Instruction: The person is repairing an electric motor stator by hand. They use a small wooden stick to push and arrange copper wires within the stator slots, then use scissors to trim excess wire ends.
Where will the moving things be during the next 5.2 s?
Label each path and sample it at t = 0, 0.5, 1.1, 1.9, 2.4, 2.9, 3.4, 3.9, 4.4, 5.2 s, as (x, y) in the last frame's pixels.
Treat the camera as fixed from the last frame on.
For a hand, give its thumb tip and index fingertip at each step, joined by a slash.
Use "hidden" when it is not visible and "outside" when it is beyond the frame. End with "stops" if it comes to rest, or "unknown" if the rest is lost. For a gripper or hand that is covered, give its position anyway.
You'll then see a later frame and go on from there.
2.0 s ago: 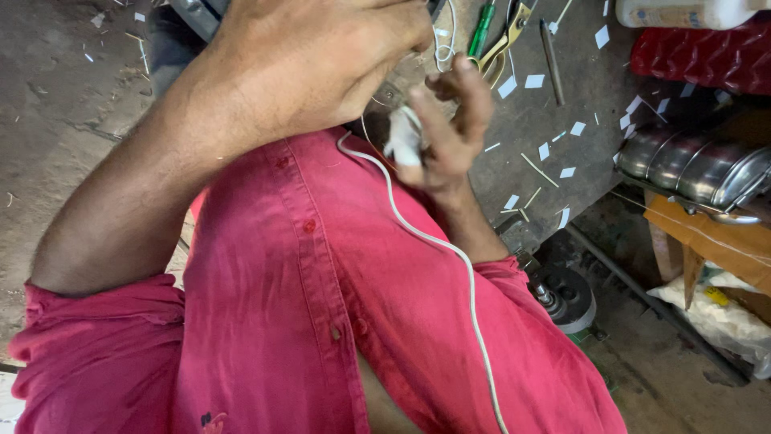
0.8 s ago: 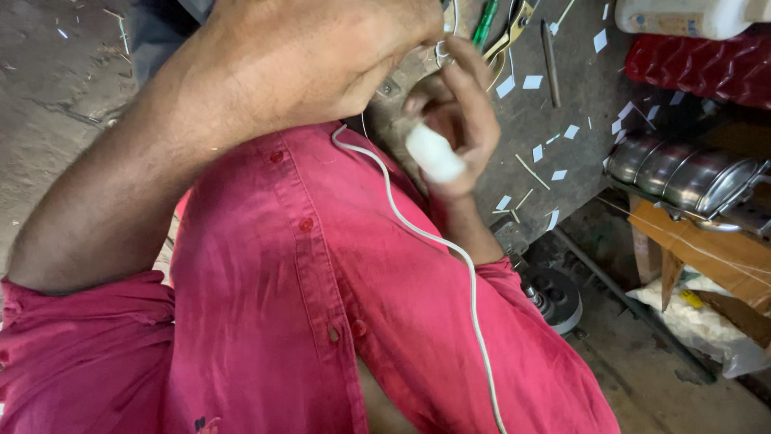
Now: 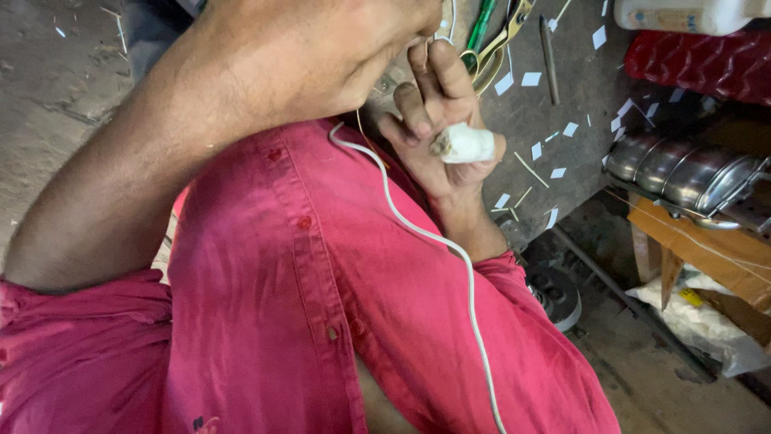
left hand: (414, 32)/(408, 27) (428, 30)/(425, 17) (469, 37)/(500, 10) (594, 11)/outside (565, 7)/outside (616, 17)/(630, 12) (567, 37)/(607, 4) (515, 52)/(534, 24) (448, 87)/(461, 63) (263, 22)/outside
right hand: (423, 125)/(437, 51) (396, 102)/(426, 52) (459, 72)/(504, 19) (578, 52)/(591, 10) (556, 45)/(559, 17) (549, 40)/(554, 16) (545, 34)/(542, 12) (506, 35)/(502, 12) (475, 30)/outside (524, 72)/outside

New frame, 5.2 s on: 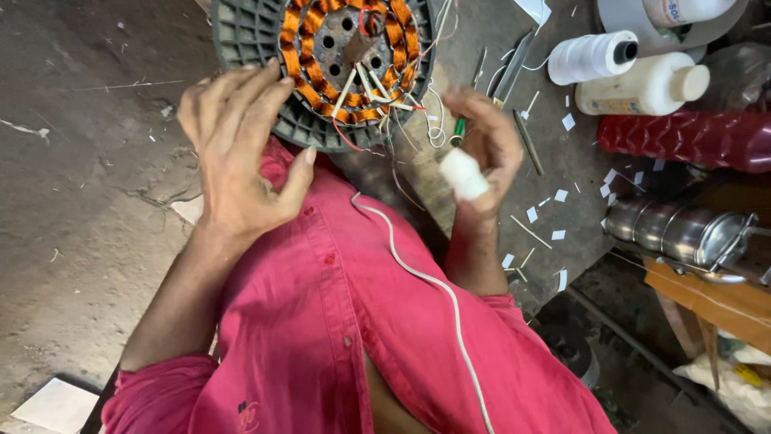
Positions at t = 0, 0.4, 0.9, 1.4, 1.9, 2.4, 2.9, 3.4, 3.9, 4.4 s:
copper-wound motor stator: (349, 53) (346, 54) (334, 64) (335, 68) (334, 52) (336, 64) (340, 73) (357, 66) (354, 63) (353, 57)
left hand: (314, 151)/(286, 82) (345, 149)/(322, 85) (346, 149)/(316, 97) (344, 150)/(315, 101) (361, 167)/(364, 156) (364, 182)/(354, 181) (377, 165)/(357, 162) (393, 160)/(383, 140) (386, 134)/(395, 122) (379, 137)/(376, 121)
right hand: (446, 167)/(468, 103) (416, 180)/(414, 118) (406, 186)/(390, 105) (467, 148)/(404, 130) (386, 182)/(385, 119) (371, 183)/(377, 119) (415, 220)/(396, 162) (386, 209)/(403, 139) (394, 222)/(406, 146) (464, 149)/(463, 117)

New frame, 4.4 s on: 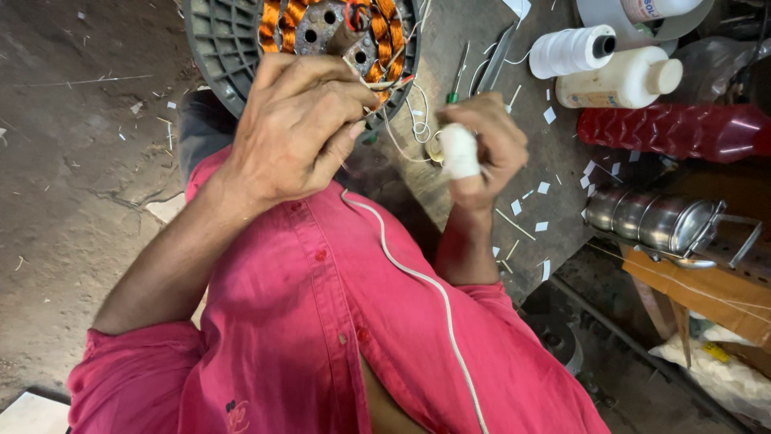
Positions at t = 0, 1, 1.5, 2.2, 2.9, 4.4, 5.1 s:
copper-wound motor stator: (331, 43) (344, 41) (353, 37) (374, 31) (390, 22) (386, 2) outside
left hand: (361, 128)/(358, 112) (363, 106)/(356, 98) (375, 108)/(373, 101) (406, 121)/(422, 104) (424, 110)/(442, 89) (413, 96)/(438, 72) (402, 91)/(419, 72)
right hand: (448, 140)/(447, 108) (402, 146)/(386, 89) (429, 162)/(399, 111) (416, 135)/(425, 113) (427, 136)/(432, 119) (446, 97)/(467, 81) (422, 97)/(438, 80)

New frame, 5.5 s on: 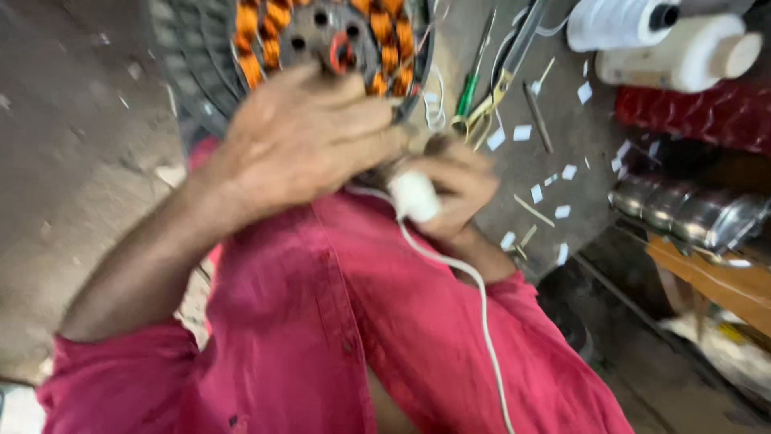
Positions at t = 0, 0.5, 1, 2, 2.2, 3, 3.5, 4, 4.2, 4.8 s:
copper-wound motor stator: (323, 39) (317, 30) (314, 24) (308, 31) (316, 61) (326, 117) (345, 105) (364, 102) (367, 101) (372, 98)
left hand: (382, 140)/(400, 130) (370, 138)/(392, 125) (361, 143)/(384, 130) (359, 134)/(373, 120) (362, 163)/(386, 151) (358, 217)/(358, 199) (364, 218)/(377, 208) (400, 211)/(427, 192) (402, 213)/(431, 193) (411, 200)/(440, 186)
right hand: (394, 165)/(405, 155) (389, 143)/(403, 127) (400, 150)/(415, 134) (499, 190)/(468, 139) (535, 235)/(513, 171) (420, 241)/(415, 221) (431, 201)/(437, 165) (429, 215)/(449, 206) (431, 211)/(446, 203) (460, 186)/(458, 176)

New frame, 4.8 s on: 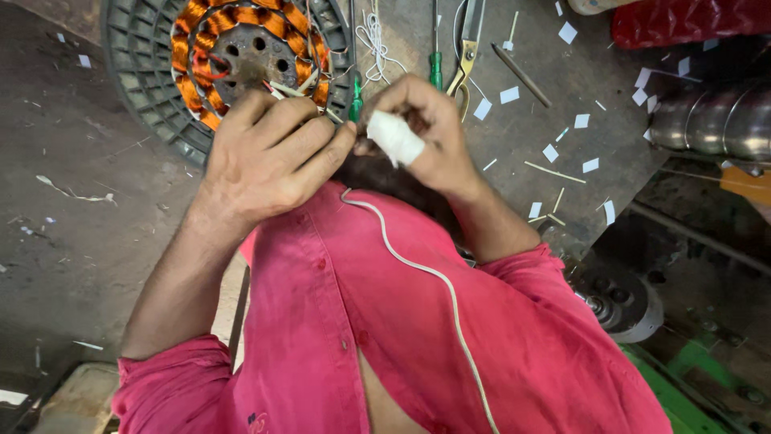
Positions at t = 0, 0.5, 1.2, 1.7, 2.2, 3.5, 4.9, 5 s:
copper-wound motor stator: (249, 63) (250, 38) (231, 20) (234, 20) (236, 26) (232, 32) (218, 80) (217, 86)
left hand: (332, 150)/(348, 127) (324, 132)/(343, 104) (314, 117)/(339, 91) (319, 119)/(339, 89) (328, 125)/(341, 99) (319, 135)/(330, 117) (310, 156)/(309, 146) (312, 158)/(307, 149)
right hand: (380, 127)/(381, 121) (376, 158)/(377, 138) (360, 103)/(368, 89) (367, 126)/(371, 112) (362, 136)/(369, 121) (351, 150)/(358, 134) (450, 105)/(458, 87) (466, 117)/(453, 112)

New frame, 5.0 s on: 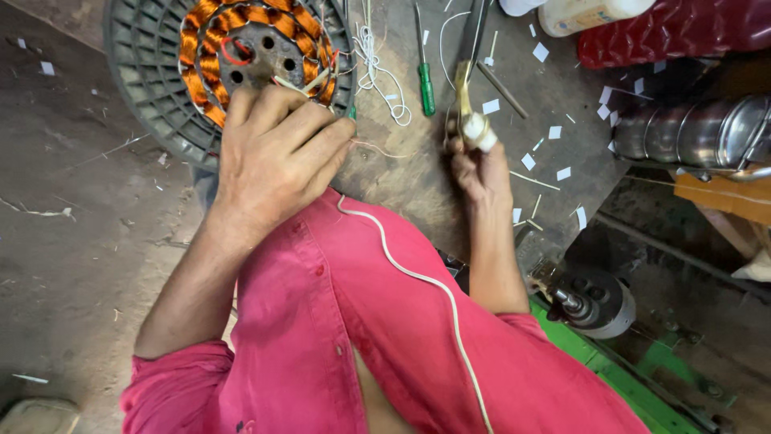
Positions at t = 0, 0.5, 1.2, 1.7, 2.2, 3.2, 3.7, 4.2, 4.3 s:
copper-wound motor stator: (257, 63) (264, 64) (276, 56) (281, 49) (288, 48) (306, 5) (304, 6) (296, 3) (295, 2)
brass-handled scissors: (464, 75) (406, 159) (402, 134) (376, 115) (401, 106) (402, 107) (418, 100) (384, 105) (383, 97)
left hand: (344, 142)/(342, 132) (369, 128)/(367, 116) (375, 134)/(370, 123) (363, 108)/(364, 93) (381, 93)/(382, 70) (397, 30)/(398, 6) (402, 37)/(401, 21) (375, 45)/(387, 18) (374, 44)/(383, 17)
right hand: (474, 116)/(461, 112) (383, 202)/(399, 173) (377, 177)/(399, 171) (361, 171)/(391, 133) (379, 154)/(396, 156) (394, 163)/(405, 147) (408, 157)/(414, 149) (380, 157)/(396, 130) (375, 152)/(393, 123)

